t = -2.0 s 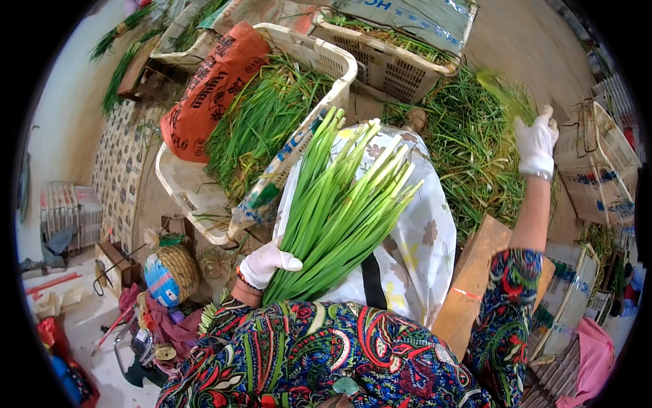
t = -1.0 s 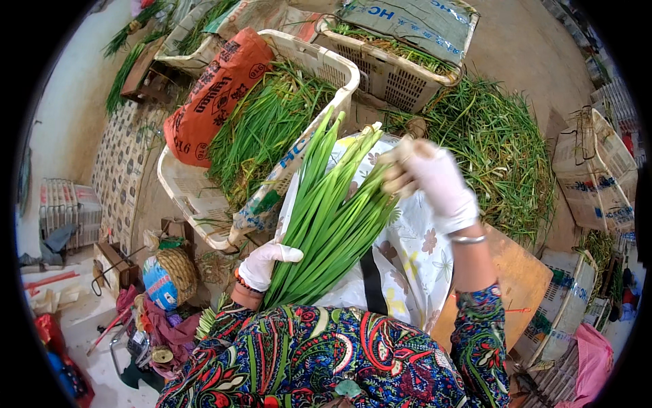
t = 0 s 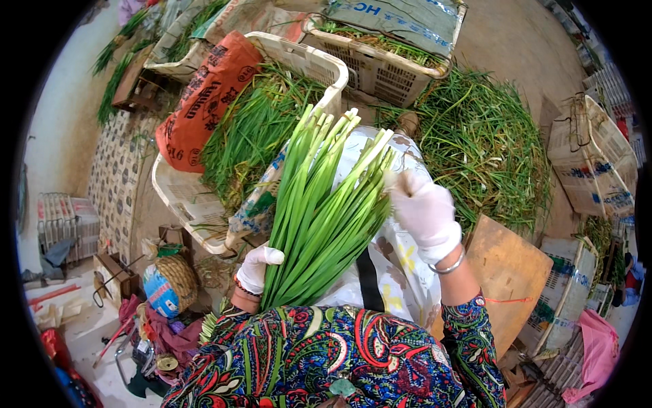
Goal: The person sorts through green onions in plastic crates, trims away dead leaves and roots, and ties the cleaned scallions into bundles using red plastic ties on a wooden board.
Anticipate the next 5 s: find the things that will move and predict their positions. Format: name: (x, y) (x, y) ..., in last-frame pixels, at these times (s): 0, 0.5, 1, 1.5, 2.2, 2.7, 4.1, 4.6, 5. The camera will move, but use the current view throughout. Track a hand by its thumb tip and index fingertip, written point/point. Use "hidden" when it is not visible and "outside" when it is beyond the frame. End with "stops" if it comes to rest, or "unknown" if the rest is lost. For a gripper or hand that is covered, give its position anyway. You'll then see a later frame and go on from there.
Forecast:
large bunch of green onions: (322, 212) (322, 214) (323, 212) (325, 214) (337, 217) (326, 214) (337, 212) (350, 195) (319, 45)
left hand: (275, 256)/(302, 231) (270, 258)/(300, 230) (278, 260)/(304, 229) (285, 262)/(310, 236) (320, 278)/(330, 238) (280, 267)/(304, 238) (341, 175)/(334, 163) (356, 169)/(352, 136) (240, 162)/(287, 177)
right hand: (385, 181)/(400, 186) (370, 184)/(365, 194) (375, 183)/(377, 179) (367, 213)/(362, 221) (374, 156)/(368, 166) (497, 126)/(466, 151) (377, 137)/(376, 104) (422, 85)/(411, 72) (297, 151)/(263, 106)

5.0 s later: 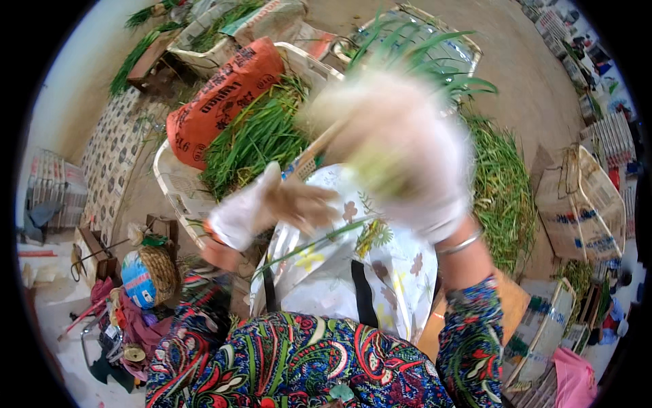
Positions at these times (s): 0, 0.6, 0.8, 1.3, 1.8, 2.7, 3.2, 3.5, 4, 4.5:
large bunch of green onions: (402, 92) (308, 192) (311, 183) (326, 162) (323, 172) (351, 128) (448, 211) (538, 327) (476, 363) (477, 340)
left hand: (277, 165)/(314, 189) (304, 235)/(330, 232) (318, 241)/(333, 222) (333, 246)/(334, 225) (327, 249)/(335, 230) (297, 203)/(293, 170) (332, 185)/(365, 147) (524, 260)/(560, 268) (499, 322)/(503, 328) (496, 279)/(506, 299)
right hand: (360, 167)/(351, 125) (303, 281)/(290, 271) (302, 279)/(298, 284) (316, 205)/(325, 199) (392, 236)/(386, 248) (350, 223)/(345, 223) (472, 210)/(460, 180) (518, 368)/(526, 347) outside (475, 347)/(488, 352)

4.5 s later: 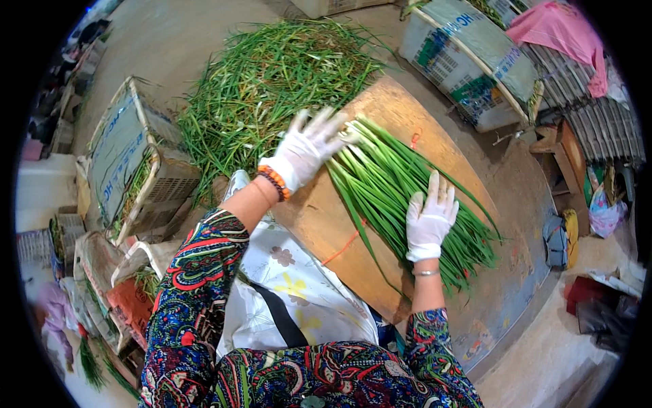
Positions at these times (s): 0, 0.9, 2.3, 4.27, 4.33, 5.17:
large bunch of green onions: (402, 194) (400, 190) (398, 191) (418, 220) (412, 217) (375, 193)
left hand: (320, 148)/(356, 135) (374, 184)/(382, 170) (354, 150)/(364, 130) (358, 201)/(404, 155) (359, 197)/(402, 154) (359, 128)/(353, 115)
right hand: (418, 193)/(437, 173) (417, 197)/(438, 176) (411, 200)/(431, 179) (495, 306)/(500, 300) (505, 302)/(515, 295) (394, 220)/(421, 171)

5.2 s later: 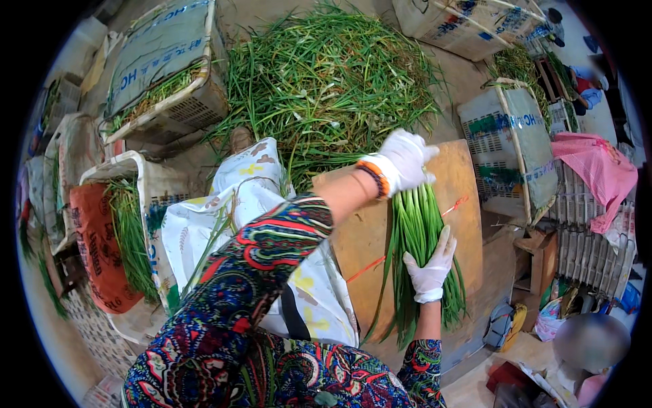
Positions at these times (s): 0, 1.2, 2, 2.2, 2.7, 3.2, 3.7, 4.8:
large bunch of green onions: (418, 233) (389, 264) stops
single green onion: hidden hidden (327, 44) (249, 91) (139, 119) (116, 128) (112, 144) (143, 160)
left hand: (427, 171)/(426, 155) (193, 165)/(195, 154) (188, 129)/(195, 115) (215, 82)/(228, 70) (120, 111)/(135, 99) (99, 118)/(115, 106) (93, 138)/(110, 122) (151, 149)/(170, 140)
right hand: (406, 256)/(450, 228) (362, 105)/(361, 116) (334, 15)/(326, 42) (233, 62)/(253, 95) (194, 70)/(223, 107) (148, 162)/(142, 98) (210, 128)/(222, 91) (186, 145)/(189, 153)

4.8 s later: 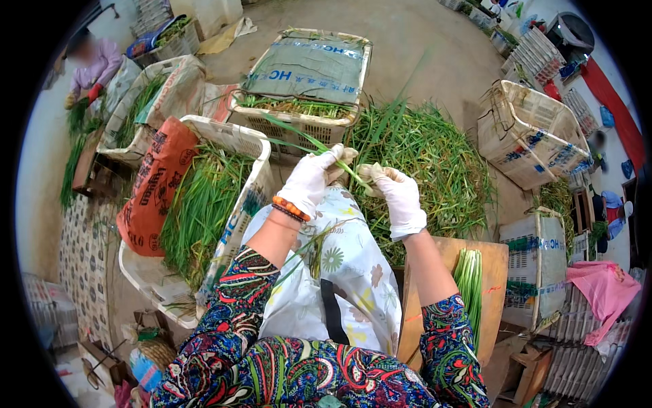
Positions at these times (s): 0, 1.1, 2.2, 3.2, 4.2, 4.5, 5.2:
single green onion: (324, 150) (278, 165) (294, 129) (295, 155) (323, 185) (317, 182) (406, 202)
single green onion: hidden hidden (385, 157) (369, 170) (344, 181) (340, 180) (408, 197)
left hand: (338, 148)/(350, 152) (293, 165)/(311, 173) (317, 133)/(333, 155) (317, 160)/(339, 163) (327, 200)/(333, 205) (319, 201)/(327, 198) (296, 176)/(302, 190)
right hand: (375, 164)/(366, 170) (409, 228)/(406, 226) (405, 152)/(390, 139) (370, 196)/(346, 210) (448, 165)/(426, 173) (398, 205)/(407, 183) (423, 201)/(412, 186)

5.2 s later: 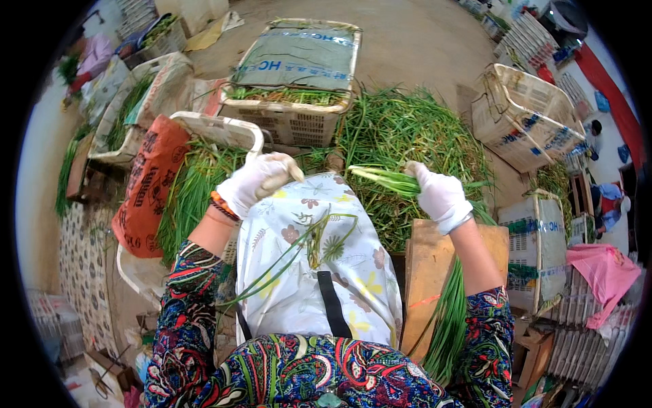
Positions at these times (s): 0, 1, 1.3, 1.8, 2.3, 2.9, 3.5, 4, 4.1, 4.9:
large bunch of green onions: (450, 321) (450, 321) (450, 321) (450, 321) (450, 321) (456, 302) (432, 268) hidden hidden hidden
single green onion: (405, 186) (422, 214) (411, 219) (411, 218) (385, 240) hidden hidden hidden hidden hidden
single green onion: (407, 181) (428, 210) (418, 214) (418, 214) (389, 238) hidden hidden hidden hidden hidden
left hand: (291, 164)/(299, 178) (327, 166)/(334, 170) (351, 192)/(365, 173) (320, 140)/(318, 127) (369, 180)/(378, 191) (310, 225)/(316, 217) (262, 236)/(265, 220) (187, 283)/(185, 278) (180, 271)/(179, 269) (205, 188)/(194, 178)
right hand: (422, 185)/(411, 169) (414, 230)/(408, 242) (402, 233)/(396, 246) (399, 232)/(386, 247) (398, 274)/(405, 269) (467, 275)/(483, 256) (300, 251)/(296, 238) (249, 215)/(242, 204) (239, 209)/(229, 196) (259, 187)/(249, 186)

